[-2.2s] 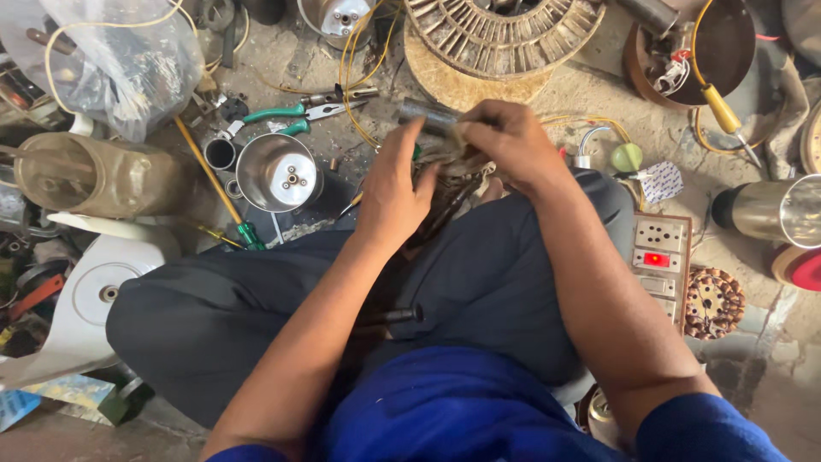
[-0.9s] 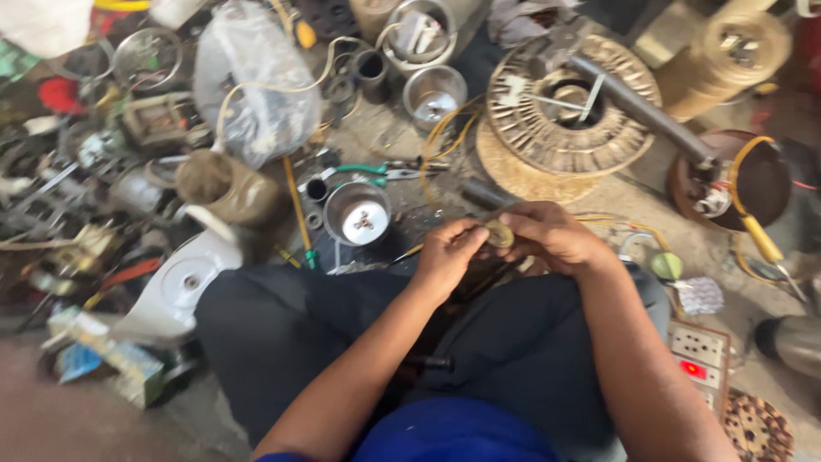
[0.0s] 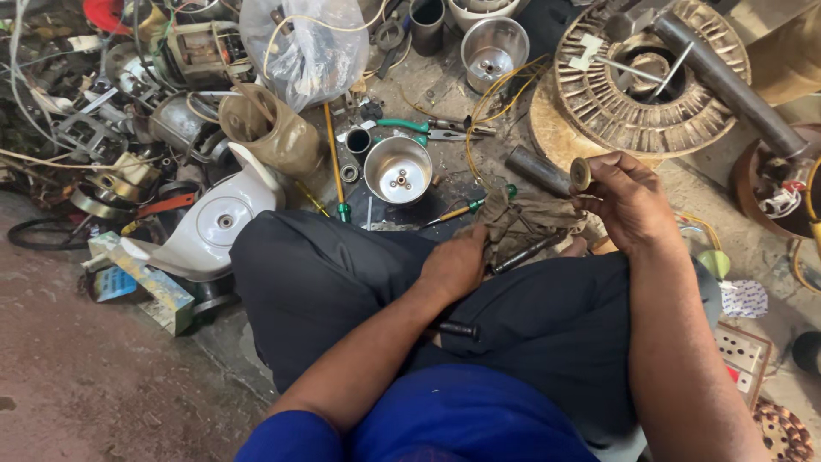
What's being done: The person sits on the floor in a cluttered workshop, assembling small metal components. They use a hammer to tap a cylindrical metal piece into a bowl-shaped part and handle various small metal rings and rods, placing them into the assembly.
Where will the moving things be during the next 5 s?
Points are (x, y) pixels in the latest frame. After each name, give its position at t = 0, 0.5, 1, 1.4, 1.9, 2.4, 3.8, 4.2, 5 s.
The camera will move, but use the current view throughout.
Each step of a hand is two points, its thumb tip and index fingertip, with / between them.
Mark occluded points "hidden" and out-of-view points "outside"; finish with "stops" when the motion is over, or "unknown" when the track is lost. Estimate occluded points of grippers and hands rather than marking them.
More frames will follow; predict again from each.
dirty brown rag: (526, 221) (522, 219) (501, 234) stops
short metal shaft with round head: (581, 175) (568, 186) (518, 182) (484, 179) (493, 104) (503, 19) (479, 152) (492, 205) (473, 266)
flat steel mixer blade: hidden hidden hidden hidden hidden hidden (416, 135) (450, 243) (477, 247)
left hand: (477, 254)/(479, 237) (482, 255)/(477, 236) (386, 147)/(388, 139) (333, 92)/(340, 89) (329, 88)/(332, 93) (346, 98)/(348, 102) (449, 176)/(443, 151) (499, 238)/(479, 207) (461, 254)/(469, 244)
right hand: (599, 163)/(593, 165) (572, 180)/(570, 180) (528, 208)/(533, 198) (475, 191)/(484, 177) (438, 161)/(444, 152) (492, 24)/(491, 12) (506, 154)/(501, 137) (531, 210)/(522, 201) (501, 268)/(501, 252)

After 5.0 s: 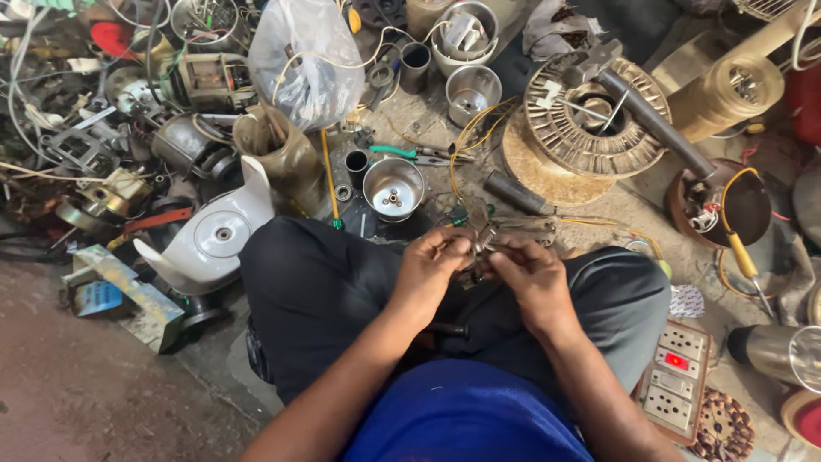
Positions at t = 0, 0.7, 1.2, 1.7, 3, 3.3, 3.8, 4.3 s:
short metal shaft with round head: (477, 254) (463, 236) (456, 240) hidden hidden hidden (366, 51) (439, 91)
flat steel mixer blade: (480, 237) (466, 230) (457, 238) (361, 91) (302, 14) (309, 21) (376, 40) (434, 88)
left hand: (467, 243)/(473, 236) (457, 224)/(467, 216) (455, 251)/(458, 234) (356, 100)/(355, 87) (302, 21)/(293, 11) (298, 24)/(295, 19) (378, 54)/(374, 41) (433, 101)/(433, 90)
right hand: (501, 254)/(500, 241) (482, 243)/(486, 235) (472, 244)/(457, 238) (470, 170)/(470, 171) (386, 118)/(380, 106) (367, 117)/(365, 109) (507, 111)/(510, 106) (440, 88)/(441, 75)

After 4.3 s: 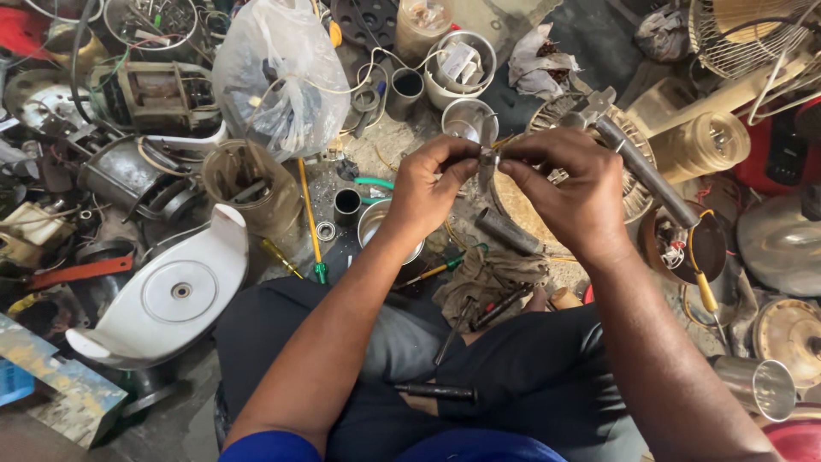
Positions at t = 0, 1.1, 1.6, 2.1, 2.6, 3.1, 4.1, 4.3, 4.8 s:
short metal shaft with round head: (485, 155) hidden hidden hidden hidden (481, 182) (479, 177) stops
flat steel mixer blade: (489, 157) (468, 148) (483, 166) (479, 168) (487, 182) (489, 183) (483, 174) stops
left hand: (477, 165)/(478, 154) (461, 153)/(461, 144) (472, 165)/(472, 168) (469, 167)/(464, 166) (477, 178)/(481, 189) (473, 171)/(472, 194) (467, 160)/(475, 197) (466, 159)/(473, 199) (466, 160)/(478, 193)
right hand: (507, 164)/(510, 151) (480, 155)/(486, 127) (497, 168)/(507, 151) (494, 176)/(502, 161) (503, 191)/(503, 170) (502, 185)/(500, 170) (497, 181)/(499, 165) (496, 181)/(501, 150) (492, 185)/(501, 137)

